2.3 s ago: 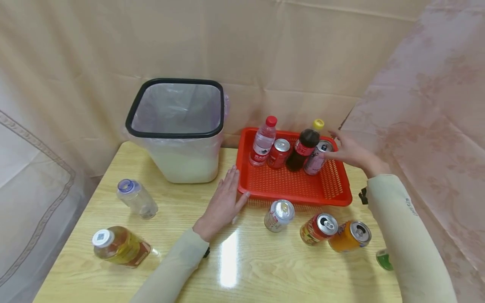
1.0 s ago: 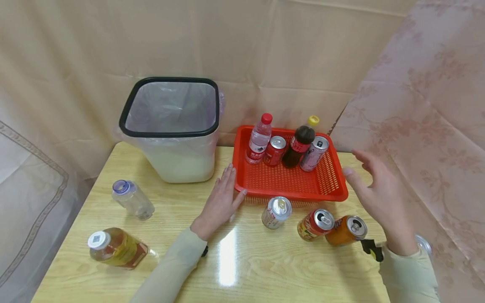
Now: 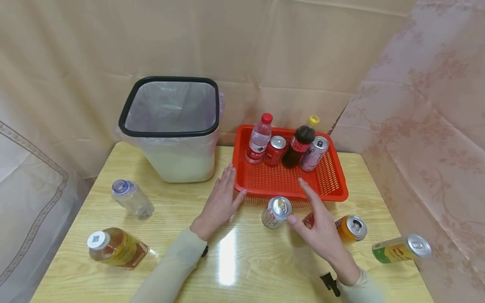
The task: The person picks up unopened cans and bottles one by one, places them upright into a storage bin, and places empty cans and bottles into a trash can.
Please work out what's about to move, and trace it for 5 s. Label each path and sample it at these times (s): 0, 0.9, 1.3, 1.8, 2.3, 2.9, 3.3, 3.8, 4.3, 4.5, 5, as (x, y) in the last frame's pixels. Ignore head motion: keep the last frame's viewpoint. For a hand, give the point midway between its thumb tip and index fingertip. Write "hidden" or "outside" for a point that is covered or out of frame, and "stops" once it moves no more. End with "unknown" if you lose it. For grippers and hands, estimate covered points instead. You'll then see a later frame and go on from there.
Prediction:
silver and white soda can with red lettering: (276, 213) (276, 213) (276, 213) (273, 214) (269, 220) (271, 220) (271, 220) (271, 219) (271, 219) (276, 214) (293, 186)
right hand: (294, 198) (276, 203) (271, 207) (269, 211) (265, 217) (273, 214) (267, 215) (266, 214) (267, 215) (272, 208) (291, 174)

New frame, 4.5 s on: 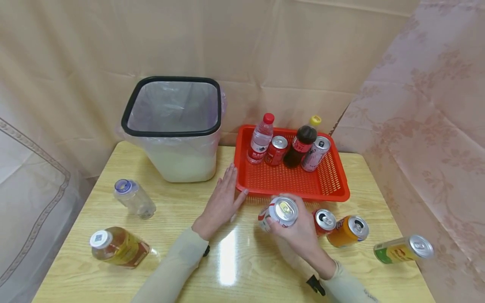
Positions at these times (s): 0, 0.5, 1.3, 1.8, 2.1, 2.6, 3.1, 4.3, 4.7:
silver and white soda can with red lettering: (278, 214) (295, 186) (273, 158) (261, 161) (259, 163) stops
right hand: (274, 208) (293, 174) (272, 147) (260, 151) (257, 155) (256, 158) (261, 155) (338, 165) (392, 177)

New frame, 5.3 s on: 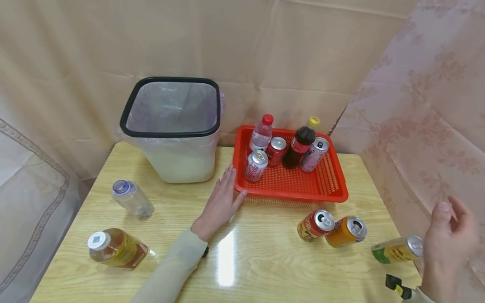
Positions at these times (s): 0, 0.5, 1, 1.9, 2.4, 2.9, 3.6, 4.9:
tall yellow and green can: (401, 249) (401, 249) (401, 249) (399, 249) (398, 248) (402, 247) (422, 234) (304, 170)
right hand: (450, 201) (458, 221) (444, 233) (414, 235) (413, 235) (419, 234) (438, 217) (310, 152)

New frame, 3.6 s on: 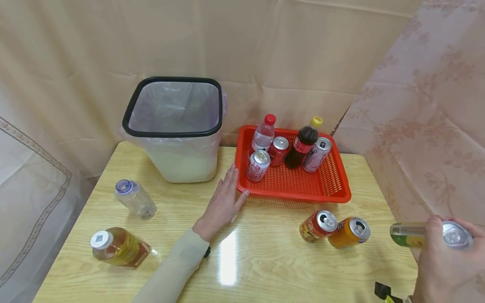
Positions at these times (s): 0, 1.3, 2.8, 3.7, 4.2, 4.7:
tall yellow and green can: (426, 235) (306, 170) (281, 172) (279, 166) stops
right hand: (443, 218) (312, 152) (281, 169) (280, 161) (287, 159) (313, 168)

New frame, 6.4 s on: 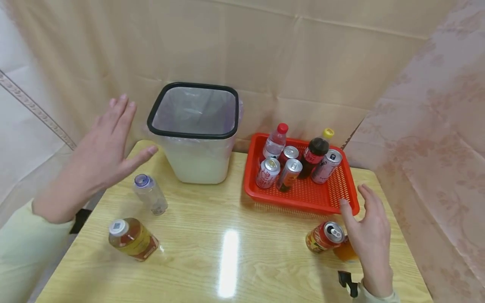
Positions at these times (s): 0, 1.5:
left hand: (147, 127) (161, 112)
right hand: (352, 192) (381, 224)

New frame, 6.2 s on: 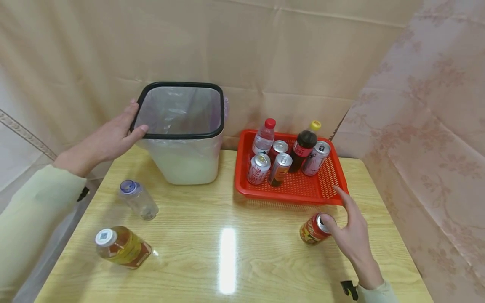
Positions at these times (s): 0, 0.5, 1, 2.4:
red and yellow can: (316, 229) (318, 229) (317, 228) (287, 184)
right hand: (327, 200) (319, 215) (315, 220) (292, 179)

